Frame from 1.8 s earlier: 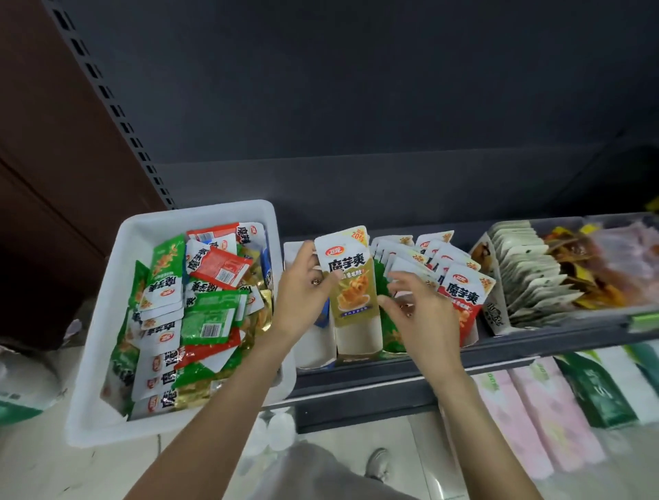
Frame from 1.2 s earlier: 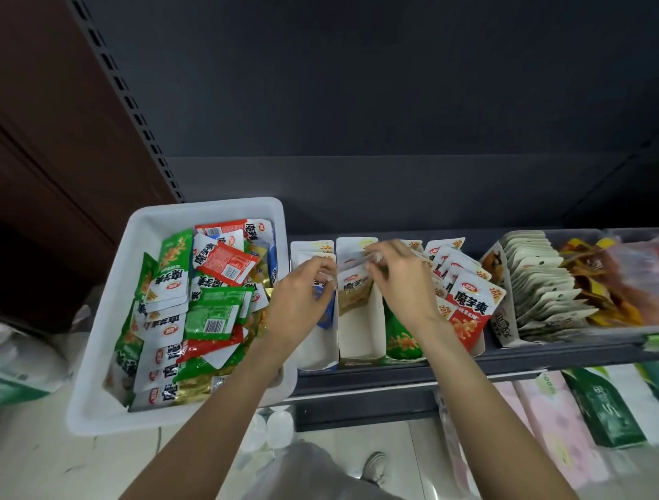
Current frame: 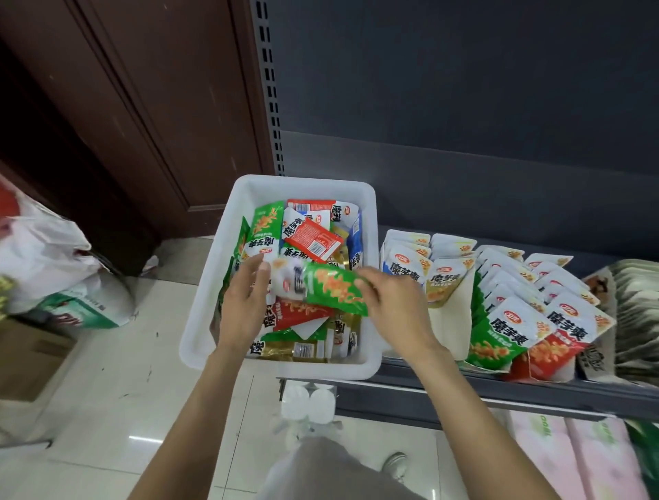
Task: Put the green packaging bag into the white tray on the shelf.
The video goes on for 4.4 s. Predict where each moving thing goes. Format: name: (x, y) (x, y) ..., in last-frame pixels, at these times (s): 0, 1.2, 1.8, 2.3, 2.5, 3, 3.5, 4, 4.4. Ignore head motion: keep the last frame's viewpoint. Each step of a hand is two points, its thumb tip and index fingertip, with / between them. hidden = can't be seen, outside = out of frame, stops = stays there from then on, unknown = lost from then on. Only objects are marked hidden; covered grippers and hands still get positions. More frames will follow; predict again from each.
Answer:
green snack pouch: (319, 285) (513, 337) (517, 339) (508, 340) (508, 340) (508, 340) (508, 340) (508, 340) hidden
green snack pouch: (305, 274) (305, 274) (305, 274) (305, 274) (297, 278) (308, 273) (373, 286) (538, 321) (500, 337)
left hand: (267, 261)/(267, 254) (496, 315)/(488, 314) (486, 312)/(494, 297) (289, 305)/(283, 285) (291, 306)/(283, 281) (279, 270)/(269, 258) (363, 290)/(357, 258) (487, 322)/(491, 284) (479, 341)/(481, 310)
right hand: (356, 277)/(350, 275) (532, 345)/(540, 348) (540, 339)/(547, 347) (339, 291)/(331, 277) (297, 299)/(299, 269) (332, 273)/(331, 263) (381, 297)/(385, 285) (555, 326)/(601, 325) (513, 346)/(527, 339)

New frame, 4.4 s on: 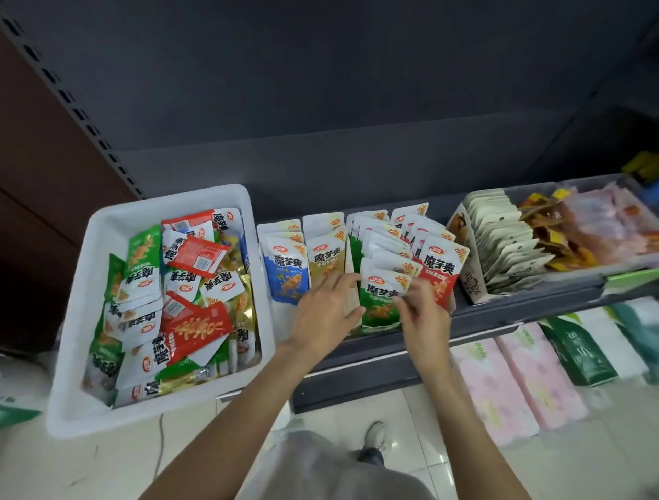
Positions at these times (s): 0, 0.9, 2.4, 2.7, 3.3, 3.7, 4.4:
green snack pouch: (180, 368) (180, 368) (190, 336) (177, 288) (242, 261) (384, 267) (382, 295)
left hand: (364, 304)/(360, 275) (263, 279)/(268, 275) (177, 346)/(175, 332) (131, 274)/(118, 258) (240, 267)/(244, 243) (371, 261)/(369, 254) (366, 274)/(372, 255)
right hand: (395, 298)/(403, 288) (339, 271)/(336, 265) (196, 340)/(188, 310) (205, 276)/(205, 279) (262, 309)/(267, 279) (407, 262)/(410, 270) (396, 287)/(406, 286)

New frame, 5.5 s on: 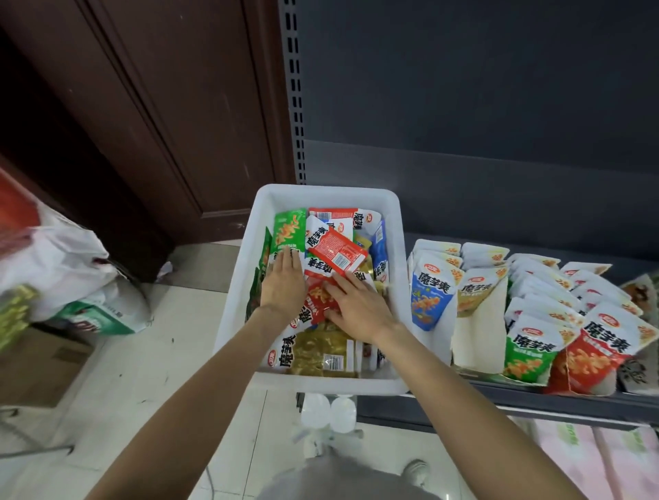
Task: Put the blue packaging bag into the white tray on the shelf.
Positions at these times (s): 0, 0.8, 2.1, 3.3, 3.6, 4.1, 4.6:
green snack pouch: (289, 235) (362, 276) (544, 356) stops
blue snack pouch: hidden (288, 250) (288, 250) (288, 250) (287, 245) (315, 264) (460, 267)
left hand: (306, 272)/(294, 243) (347, 261)/(364, 266) (524, 341)/(525, 331) (312, 300)/(296, 269) (309, 276)/(287, 245) (277, 253)/(293, 252) (413, 264)/(411, 244)
right hand: (324, 307)/(325, 276) (387, 296)/(385, 274) (563, 336)/(568, 338) (318, 294)/(314, 264) (320, 299)/(318, 273) (346, 281)/(354, 242) (475, 274)/(476, 276)

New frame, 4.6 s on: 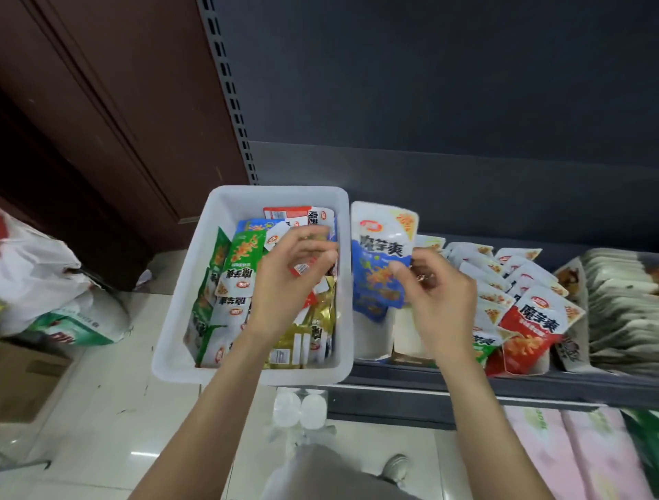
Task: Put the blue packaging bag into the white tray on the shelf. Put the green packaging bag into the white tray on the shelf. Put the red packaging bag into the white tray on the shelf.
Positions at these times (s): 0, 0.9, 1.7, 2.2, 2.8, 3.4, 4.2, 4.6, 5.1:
blue snack pouch: (381, 255) (376, 285) (378, 277) stops
green snack pouch: (242, 262) (242, 262) (244, 255) (258, 255) (415, 281) (492, 338) (471, 346) stops
red snack pouch: (273, 304) (273, 304) (273, 304) (273, 304) (273, 304) (273, 304) (273, 304) (273, 304) (288, 320)
left hand: (334, 253)/(331, 234) (359, 270)/(362, 250) (263, 278)/(244, 255) (242, 269)/(247, 265) (373, 291)/(377, 270) (468, 336)/(468, 328) (455, 325)/(450, 319) (280, 302)/(275, 289) (262, 309)/(252, 285)
right hand: (393, 260)/(397, 263) (393, 275)/(394, 258) (275, 297)/(282, 259) (285, 294)/(272, 254) (437, 269)/(442, 253) (520, 332)/(525, 324) (499, 333)/(510, 323) (316, 306)/(311, 290) (291, 283)/(286, 280)

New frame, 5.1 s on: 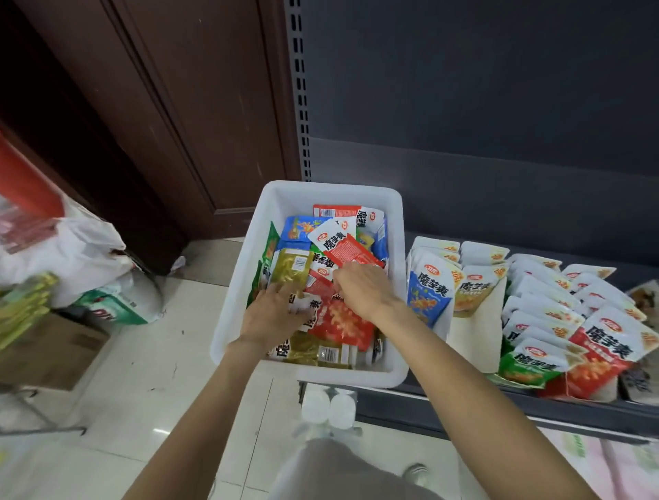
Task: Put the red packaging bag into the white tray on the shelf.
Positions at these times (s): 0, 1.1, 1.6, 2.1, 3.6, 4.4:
red snack pouch: (335, 320) (600, 346) (598, 349) (615, 347) (615, 347) hidden
red snack pouch: (343, 247) (343, 247) (343, 247) (343, 247) (477, 285) (619, 365)
left hand: (312, 306)/(301, 281) (571, 349)/(586, 334) (585, 359)/(595, 340) (495, 304)/(484, 303) (437, 300)/(449, 280) (621, 342)/(624, 318)
right hand: (342, 283)/(337, 279) (646, 343)/outside (644, 351)/(658, 344) (583, 324)/(581, 306) (513, 267)/(524, 251) (649, 362)/(658, 356)

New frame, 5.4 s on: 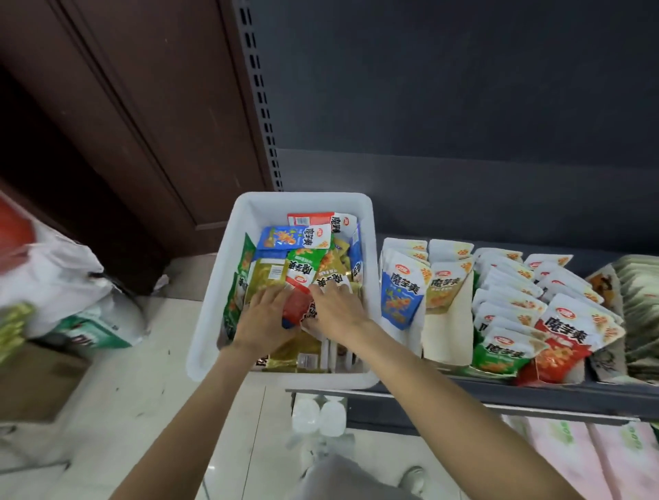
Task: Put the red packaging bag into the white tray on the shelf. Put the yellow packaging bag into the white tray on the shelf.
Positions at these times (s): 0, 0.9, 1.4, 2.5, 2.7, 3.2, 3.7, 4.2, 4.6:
red snack pouch: (300, 308) (376, 285) outside (578, 336) stops
yellow snack pouch: (335, 275) (335, 275) (335, 275) (335, 275) (335, 275) (323, 259) (393, 276) (467, 281) (446, 287)
left hand: (301, 324)/(290, 284) (376, 290)/(372, 281) (562, 326)/(561, 312) (340, 280)/(329, 257) (294, 295)/(284, 265) (291, 281)/(280, 247) (373, 279)/(380, 266) (414, 289)/(425, 255) (407, 285)/(422, 255)
right hand: (306, 316)/(313, 284) (389, 271)/(401, 250) outside (436, 296)/(424, 283) (322, 282)/(320, 271) (321, 275)/(331, 236) (405, 269)/(408, 263) (501, 278)/(497, 264) (464, 278)/(459, 273)

